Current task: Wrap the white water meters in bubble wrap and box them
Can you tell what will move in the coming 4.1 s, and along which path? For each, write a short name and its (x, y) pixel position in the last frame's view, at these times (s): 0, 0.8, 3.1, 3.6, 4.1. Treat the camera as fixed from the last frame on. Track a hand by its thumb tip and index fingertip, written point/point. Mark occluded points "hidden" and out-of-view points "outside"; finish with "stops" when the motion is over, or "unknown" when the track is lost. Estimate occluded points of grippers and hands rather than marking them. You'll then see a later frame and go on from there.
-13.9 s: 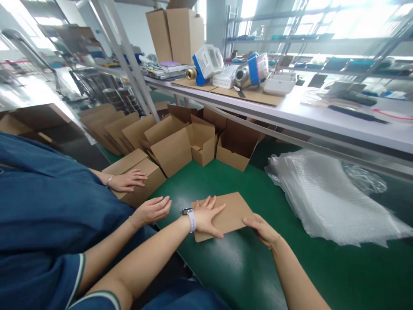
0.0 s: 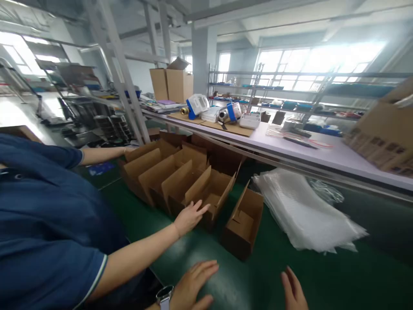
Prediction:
empty open cardboard box: (244, 222) (250, 227) (297, 272) outside (295, 271)
empty open cardboard box: (194, 165) (194, 165) (194, 165) (258, 237) (254, 223)
empty open cardboard box: (208, 196) (208, 196) (208, 196) (208, 196) (201, 190)
left hand: (209, 295)/(219, 267) (233, 265)/(239, 241) unknown

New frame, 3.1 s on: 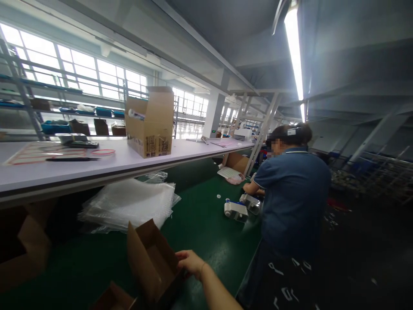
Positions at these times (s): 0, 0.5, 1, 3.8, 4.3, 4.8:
empty open cardboard box: (154, 261) (165, 284) (155, 260) hidden hidden (147, 248)
empty open cardboard box: (114, 299) outside outside stops
right hand: (179, 270)/(170, 259) (178, 275)/(171, 271) (166, 262)/(171, 252) unknown

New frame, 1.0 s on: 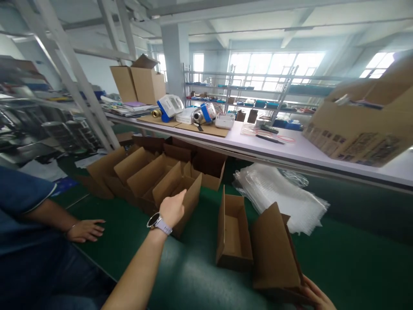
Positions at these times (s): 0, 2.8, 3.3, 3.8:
empty open cardboard box: (276, 256) hidden hidden (270, 236)
empty open cardboard box: (179, 198) (217, 197) stops
empty open cardboard box: (151, 183) (177, 199) stops
empty open cardboard box: (131, 173) (131, 173) (148, 181) (140, 208)
left hand: (180, 204)/(187, 191) (174, 171)/(175, 164) (140, 184)/(138, 179) (115, 186)/(113, 177)

